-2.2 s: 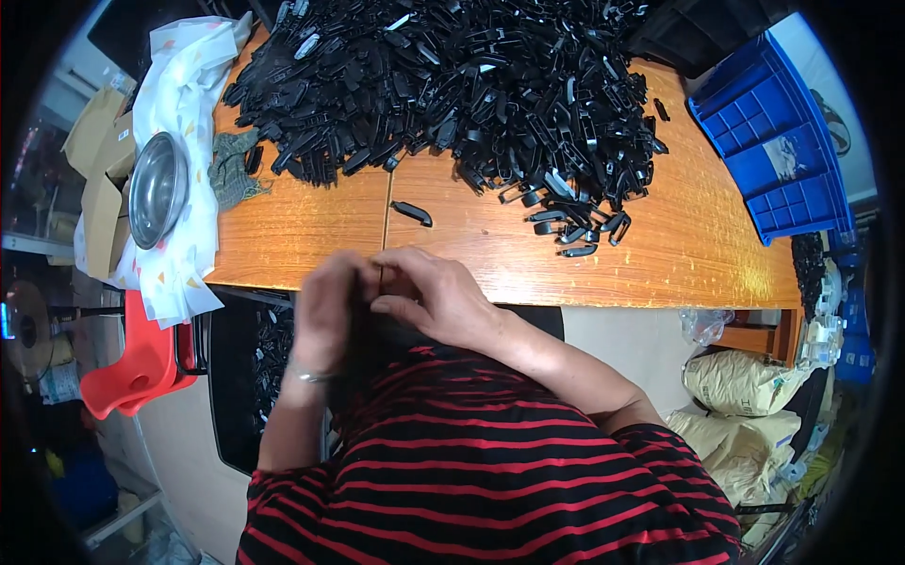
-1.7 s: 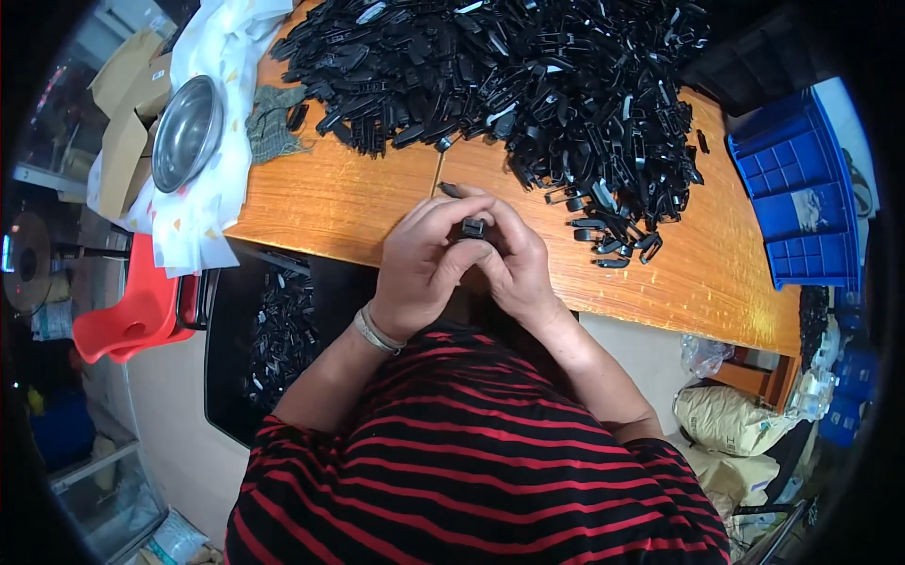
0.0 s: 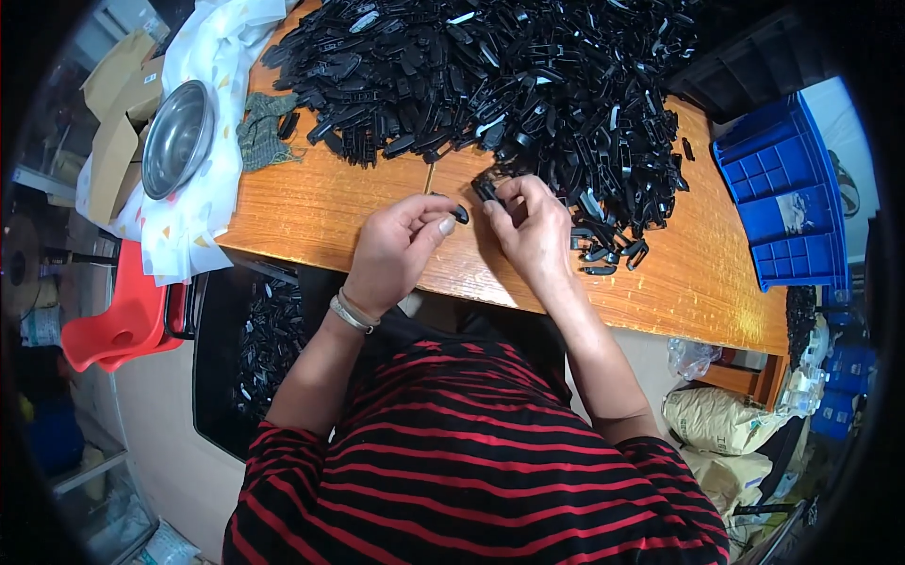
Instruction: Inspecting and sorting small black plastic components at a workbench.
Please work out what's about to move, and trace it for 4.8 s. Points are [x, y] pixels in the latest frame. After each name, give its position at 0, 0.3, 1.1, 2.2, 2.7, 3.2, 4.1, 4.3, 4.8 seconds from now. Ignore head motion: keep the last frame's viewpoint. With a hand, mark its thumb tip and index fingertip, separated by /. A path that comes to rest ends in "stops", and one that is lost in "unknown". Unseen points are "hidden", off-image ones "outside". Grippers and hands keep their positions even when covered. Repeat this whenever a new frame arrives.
black plastic lever piece: [458, 213] [436, 190] [427, 200] [422, 252] hidden hidden hidden hidden hidden
black plastic clip frame: [486, 189] [461, 203] [450, 201] hidden hidden hidden hidden hidden hidden
black plastic clip frame: hidden hidden [495, 174] [495, 174] [497, 177] [498, 192] [481, 231] [503, 225] [502, 225]
left hand: [448, 223]/[452, 208] [422, 190]/[432, 176] [426, 208]/[432, 185] [406, 224]/[429, 239] [347, 216]/[344, 195] [424, 152]/[424, 143] [427, 182]/[426, 166] [426, 182]/[426, 165] [423, 175]/[422, 161]
right hand: [493, 201]/[509, 195] [464, 209]/[472, 196] [459, 214]/[465, 187] [399, 266]/[416, 235] [481, 190]/[494, 172] [498, 216]/[508, 207] [487, 239]/[486, 227] [518, 231]/[515, 224] [506, 239]/[515, 223]

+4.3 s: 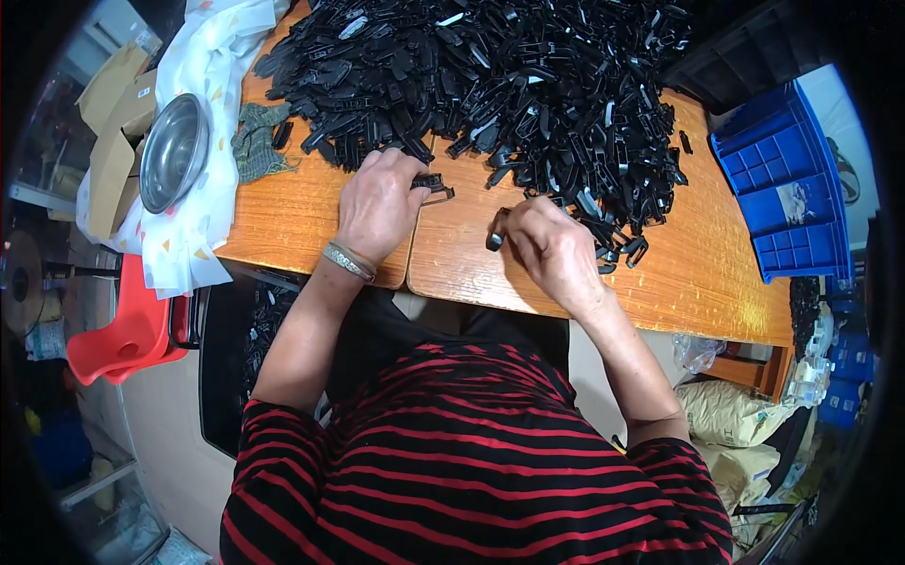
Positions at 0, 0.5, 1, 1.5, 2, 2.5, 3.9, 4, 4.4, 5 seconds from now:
black plastic clip frame: [498, 229] [498, 228] [471, 188] [463, 214] hidden hidden hidden hidden hidden hidden
black plastic lever piece: [427, 181] [421, 173] [448, 184] [446, 199] hidden hidden hidden hidden hidden hidden
black plastic clip frame: [438, 196] [438, 196] [438, 196] [438, 196] [438, 196] [426, 196] [452, 191] [452, 191] [445, 216] hidden
black plastic lever piece: hidden hidden hidden hidden hidden hidden [434, 183] [434, 183] [429, 206] hidden
left hand: [421, 188]/[420, 170] [417, 181]/[416, 166] [448, 197]/[453, 175] [453, 208]/[457, 183] [436, 211]/[458, 229] [304, 254]/[298, 236] [428, 200]/[433, 180] [427, 200]/[433, 180] [436, 217]/[436, 193] [373, 247]/[388, 263]
right hand: [515, 233]/[511, 227] [504, 241]/[512, 225] [476, 200]/[481, 182] [457, 222]/[467, 201] [428, 251]/[439, 209] [430, 211]/[424, 191] [453, 206]/[460, 184] [452, 206]/[459, 185] [443, 225]/[451, 209] [400, 273]/[397, 224]

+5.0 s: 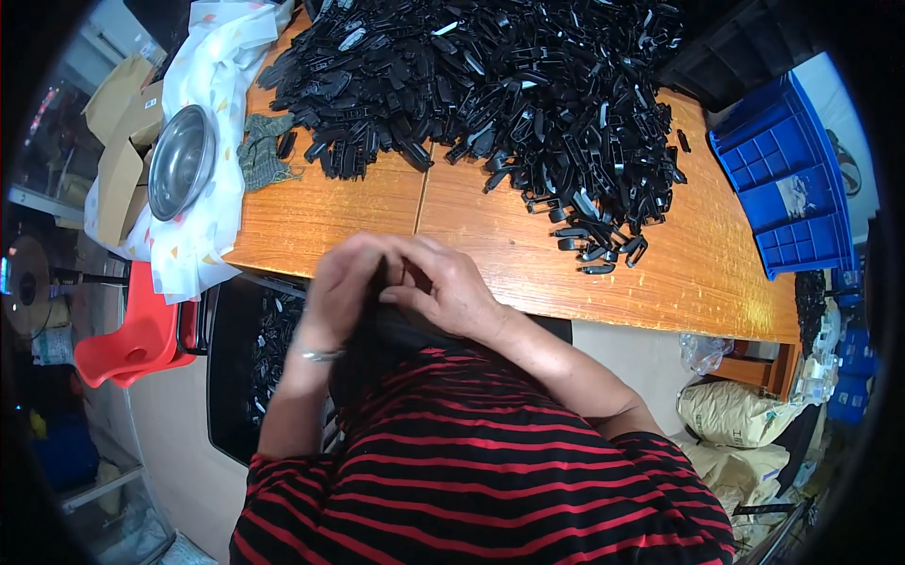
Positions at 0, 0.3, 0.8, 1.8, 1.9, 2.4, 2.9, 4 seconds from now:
black plastic lever piece: [416, 155] [416, 155] [419, 163] [441, 180] [440, 180] [444, 187] hidden hidden
black plastic clip frame: [496, 179] [496, 179] [485, 183] [460, 193] [458, 195] [461, 199] hidden hidden
black plastic clip frame: hidden hidden hidden hidden hidden hidden [500, 198] [486, 214]
left hand: [374, 252]/[388, 267] [327, 227]/[331, 209] [409, 167]/[415, 154] [438, 195]/[440, 169] [438, 195]/[439, 168] [448, 203]/[449, 173] [441, 224]/[455, 223] [452, 160]/[463, 157]
right hand: [400, 277]/[397, 229] [498, 171]/[511, 154] [506, 195]/[502, 182] [464, 202]/[465, 183] [462, 203]/[464, 184] [460, 211]/[463, 189] [430, 250]/[437, 208] [500, 224]/[498, 207]

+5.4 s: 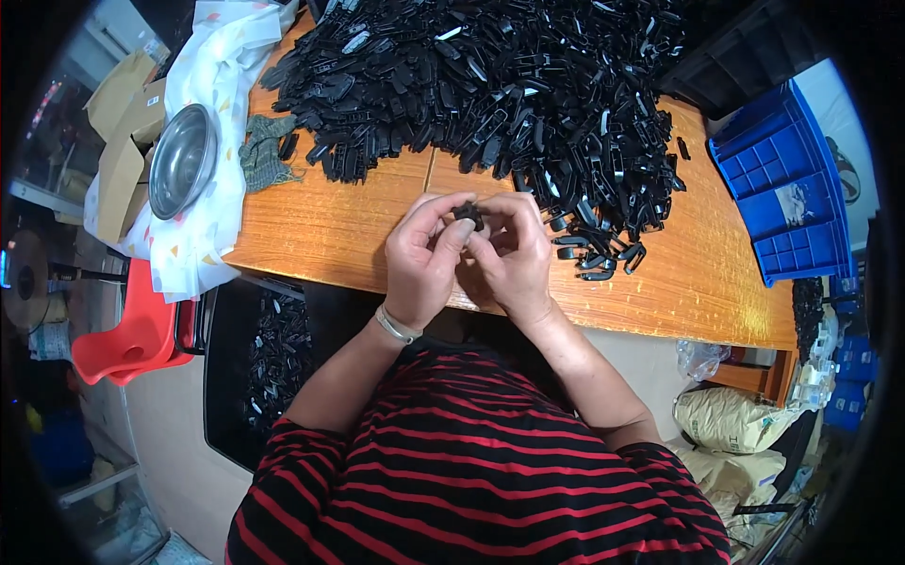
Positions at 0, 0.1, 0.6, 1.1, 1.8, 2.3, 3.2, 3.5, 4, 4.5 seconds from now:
black plastic clip frame: [475, 220] [475, 225] [443, 257] [415, 257] hidden hidden hidden hidden hidden hidden
black plastic lever piece: [462, 212] [459, 215] [437, 234] [415, 253] hidden hidden hidden hidden hidden hidden
black plastic clip frame: hidden hidden hidden hidden hidden hidden [479, 221] [486, 225] [474, 206] [464, 209]
left hand: [462, 220]/[465, 191] [461, 227]/[465, 200] [428, 247]/[435, 241] [429, 263]/[420, 238] [359, 254]/[360, 231] [504, 167]/[517, 147] [431, 211]/[442, 199] [424, 210]/[433, 188] [432, 205]/[435, 185] [438, 214]/[440, 191]
right hand: [465, 232]/[480, 203] [459, 237]/[480, 198] [416, 269]/[420, 228] [419, 275]/[417, 235] [521, 210]/[527, 188] [508, 198]/[518, 183] [494, 219]/[493, 205] [494, 237]/[509, 224] [473, 223]/[478, 196] [465, 222]/[468, 196]

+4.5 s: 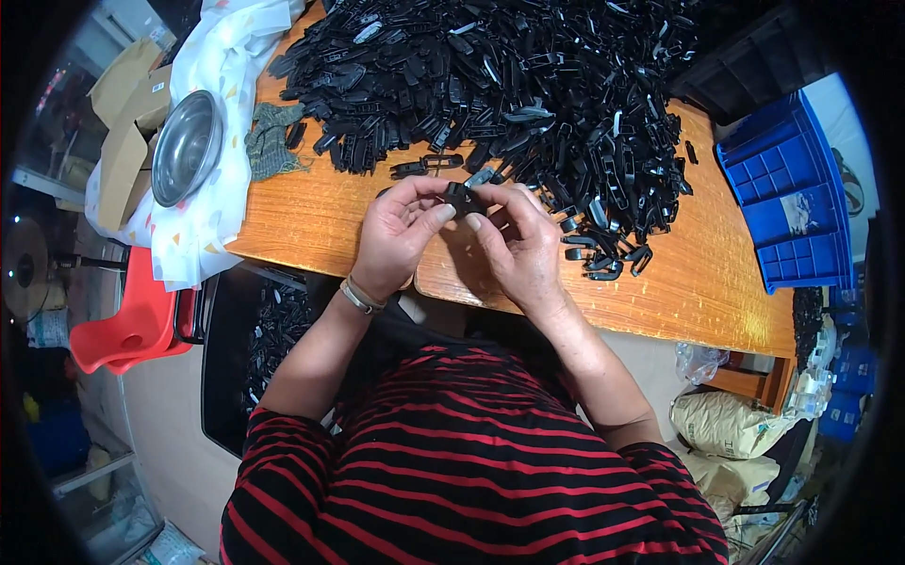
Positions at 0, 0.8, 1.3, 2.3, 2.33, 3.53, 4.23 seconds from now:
black plastic lever piece: [455, 195] [466, 231] [452, 235] [424, 242] [424, 241] [431, 242] [470, 218]
left hand: [447, 208]/[450, 185] [462, 218]/[474, 223] [430, 252]/[443, 263] [390, 210]/[435, 216] [390, 208]/[436, 215] [406, 211]/[440, 215] [441, 210]/[456, 199]
right hand: [474, 217]/[478, 191] [453, 238]/[474, 201] [414, 277]/[414, 234] [416, 270]/[422, 219] [417, 269]/[423, 219] [441, 255]/[444, 257] [474, 239]/[478, 223]

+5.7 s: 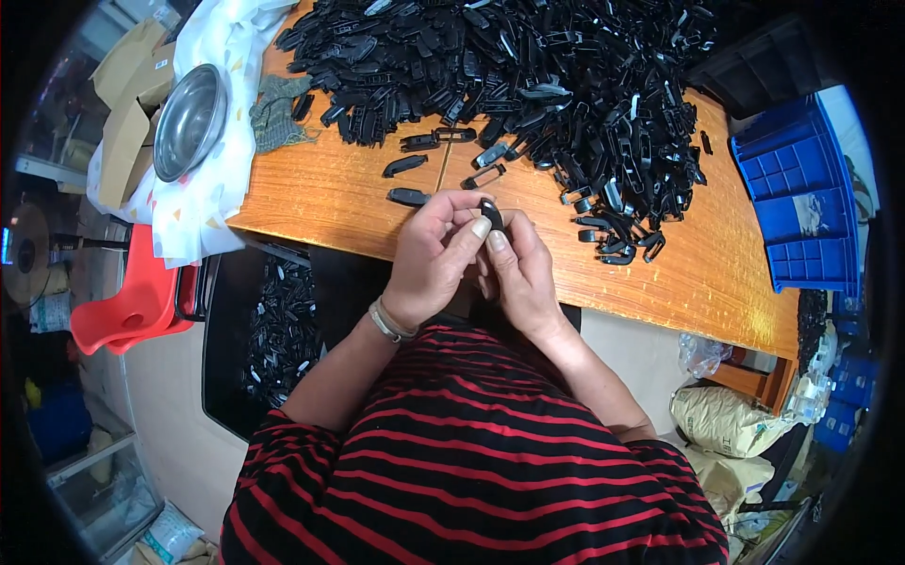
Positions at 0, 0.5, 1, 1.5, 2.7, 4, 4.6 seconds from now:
black plastic lever piece: [489, 215] [482, 234] [477, 223] [476, 222] [473, 232] [477, 217] [469, 221]
black plastic clip frame: hidden [487, 251] [486, 244] [487, 246] hidden [488, 227] [485, 228]
left hand: [482, 223]/[483, 201] [477, 228]/[485, 211] [476, 241]/[472, 207] [474, 240]/[470, 211] [478, 246]/[474, 214] [467, 226]/[467, 195] [462, 232]/[461, 205]
right hand: [489, 230]/[481, 224] [495, 228]/[469, 243] [491, 231]/[489, 220] [484, 230]/[484, 223] [481, 233]/[482, 227] [483, 229]/[482, 208] [479, 238]/[476, 211]

